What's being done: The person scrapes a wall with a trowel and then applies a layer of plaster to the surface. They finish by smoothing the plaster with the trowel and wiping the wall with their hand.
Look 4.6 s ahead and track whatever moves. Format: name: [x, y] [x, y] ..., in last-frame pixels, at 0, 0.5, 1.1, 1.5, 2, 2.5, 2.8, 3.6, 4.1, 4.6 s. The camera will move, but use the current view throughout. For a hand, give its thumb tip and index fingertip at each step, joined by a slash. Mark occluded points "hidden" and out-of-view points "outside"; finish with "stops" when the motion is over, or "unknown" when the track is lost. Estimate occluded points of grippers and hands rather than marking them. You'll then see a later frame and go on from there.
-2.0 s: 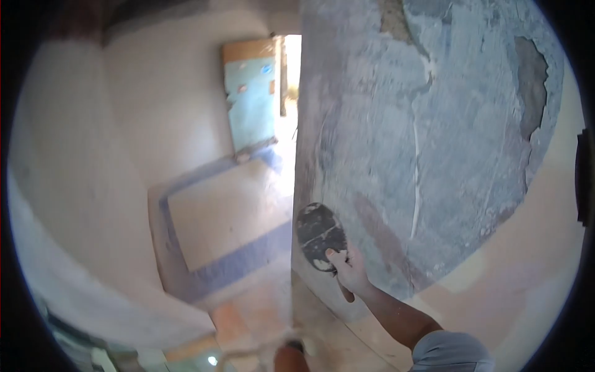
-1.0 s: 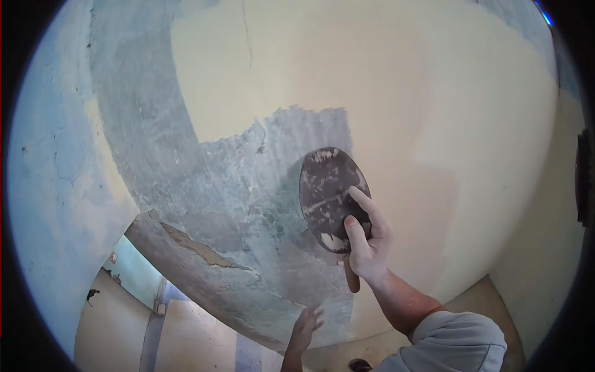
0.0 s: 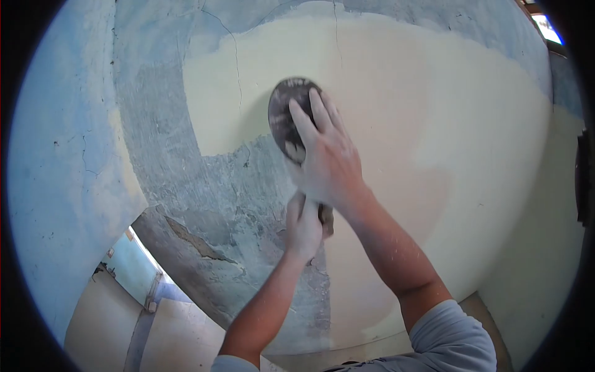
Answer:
oval metal trowel with wooden handle: [297, 130] [307, 189] [301, 188] [299, 176] [300, 189] [319, 182] [303, 185] [300, 177] [298, 167] [298, 162]
left hand: [312, 187]/[322, 206] [312, 233]/[322, 249] [308, 231]/[317, 244] [310, 226]/[318, 238] [311, 236]/[316, 247] [322, 279]/[298, 228] [335, 214]/[313, 179] [315, 183]/[323, 161] [315, 170]/[321, 149] [312, 165]/[320, 144]
right hand: [287, 152]/[297, 103] [301, 213]/[303, 171] [295, 208]/[297, 165] [298, 195]/[297, 154] [298, 204]/[295, 163] [318, 187]/[346, 150] [303, 172]/[308, 152] [295, 159]/[294, 133] [291, 145]/[291, 123] [290, 144]/[292, 120]

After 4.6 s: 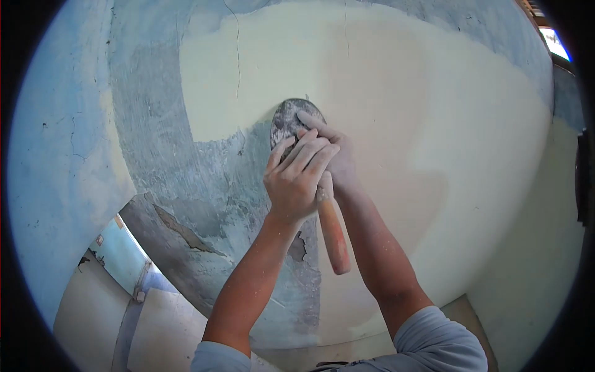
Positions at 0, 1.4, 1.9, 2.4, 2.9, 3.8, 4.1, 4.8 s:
oval metal trowel with wooden handle: [308, 162] [311, 146] [313, 124] [313, 92] [316, 58] [318, 31] [316, 84] [323, 84]
left hand: [323, 167]/[332, 146] [326, 148]/[334, 129] [325, 122]/[333, 103] [327, 90]/[332, 73] [329, 53]/[337, 40] [333, 31]/[339, 21] [330, 77]/[340, 62] [360, 83]/[347, 39]
right hand: [299, 143]/[301, 118] [306, 119]/[303, 95] [307, 97]/[304, 75] [309, 70]/[303, 46] [312, 41]/[306, 18] [314, 22]/[307, 3] [314, 60]/[310, 36] [318, 71]/[315, 54]

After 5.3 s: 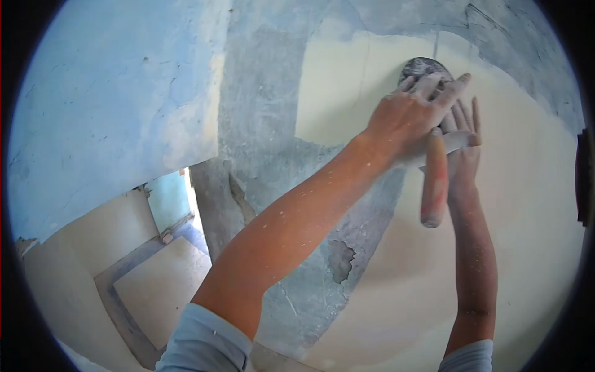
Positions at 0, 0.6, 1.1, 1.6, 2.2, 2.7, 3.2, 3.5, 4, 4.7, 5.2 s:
oval metal trowel with wooden handle: [431, 123] [416, 131] [424, 129] [423, 114] [420, 125] [424, 111] [427, 107] [417, 134] [413, 134] [418, 103] [416, 122]
left hand: [466, 142]/[464, 76] [447, 151]/[444, 103] [445, 140]/[456, 125] [446, 117]/[451, 109] [446, 132]/[446, 121] [449, 111]/[450, 105] [449, 107]/[446, 102] [441, 136]/[441, 127] [436, 137]/[436, 128] [438, 110]/[434, 105] [441, 129]/[436, 120]
right hand: [419, 132]/[430, 92] [393, 144]/[412, 92] [402, 139]/[420, 91] [405, 125]/[418, 80] [399, 137]/[414, 90] [406, 120]/[418, 79] [408, 110]/[419, 80] [403, 130]/[417, 101] [400, 133]/[411, 105] [404, 110]/[411, 97] [403, 127]/[412, 112]

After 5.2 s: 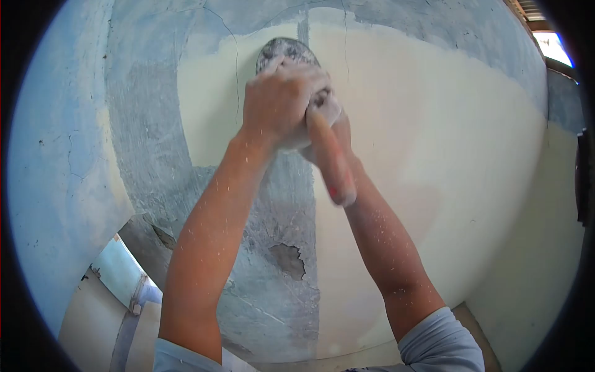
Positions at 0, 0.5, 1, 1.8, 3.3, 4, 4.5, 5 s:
oval metal trowel with wooden handle: [301, 102] [299, 99] [299, 92] [294, 98] [286, 112] [287, 77] [285, 85] [284, 87]
left hand: [328, 101]/[321, 93] [325, 98]/[322, 90] [324, 83]/[325, 76] [316, 91]/[321, 85] [311, 102]/[314, 98] [308, 70]/[311, 63] [303, 78]/[311, 72] [303, 82]/[307, 79]
right hand: [290, 112]/[295, 93] [286, 102]/[294, 80] [289, 94]/[296, 73] [283, 102]/[291, 78] [276, 118]/[279, 99] [278, 88]/[284, 72] [274, 96]/[277, 73] [274, 100]/[277, 76]

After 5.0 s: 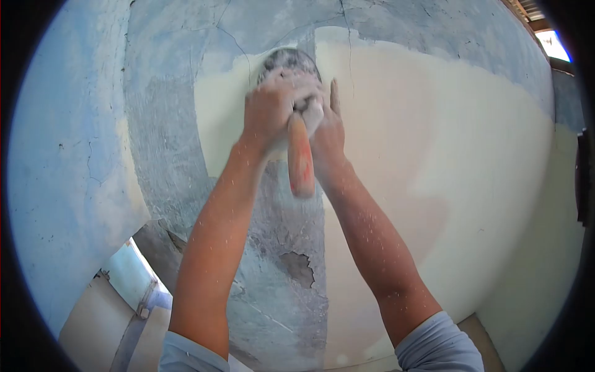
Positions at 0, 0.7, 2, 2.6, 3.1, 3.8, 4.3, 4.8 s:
oval metal trowel with wooden handle: [294, 106] [300, 84] [291, 130] [289, 86] [287, 76] [290, 137] [292, 137] [292, 130]
left hand: [311, 102]/[315, 99] [321, 78]/[325, 73] [313, 124]/[319, 119] [312, 75]/[318, 73] [309, 61]/[313, 60] [311, 129]/[317, 125] [315, 124]/[319, 119] [314, 119]/[319, 114]
right hand: [286, 118]/[288, 95] [294, 94]/[296, 67] [284, 140]/[288, 104] [286, 97]/[289, 69] [285, 90]/[285, 66] [282, 144]/[285, 105] [284, 140]/[289, 101] [285, 135]/[288, 100]

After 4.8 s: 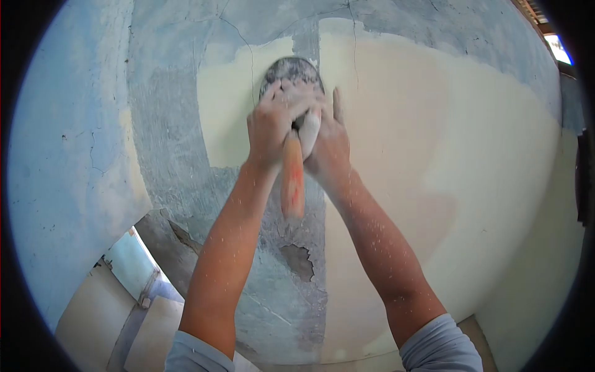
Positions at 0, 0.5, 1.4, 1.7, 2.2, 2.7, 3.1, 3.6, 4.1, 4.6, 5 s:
oval metal trowel with wooden handle: [293, 121] [288, 111] [284, 89] [278, 87] [287, 88] [284, 88] [284, 105] [298, 134] [286, 96] [289, 85] [283, 100]
left hand: [315, 110]/[321, 105] [310, 96]/[313, 92] [306, 75]/[312, 69] [297, 71]/[309, 55] [321, 86]/[338, 63] [314, 106]/[330, 62] [307, 94]/[316, 81] [337, 159]/[336, 124] [314, 89]/[320, 90] [313, 75]/[319, 79] [308, 92]/[313, 94]
right hand: [287, 126]/[290, 90] [284, 117]/[284, 85] [282, 92]/[283, 63] [273, 93]/[269, 67] [287, 108]/[282, 82] [287, 106]/[280, 76] [268, 113]/[263, 74] [280, 142]/[272, 100] [274, 116]/[272, 81] [275, 116]/[271, 84] [271, 122]/[263, 88]

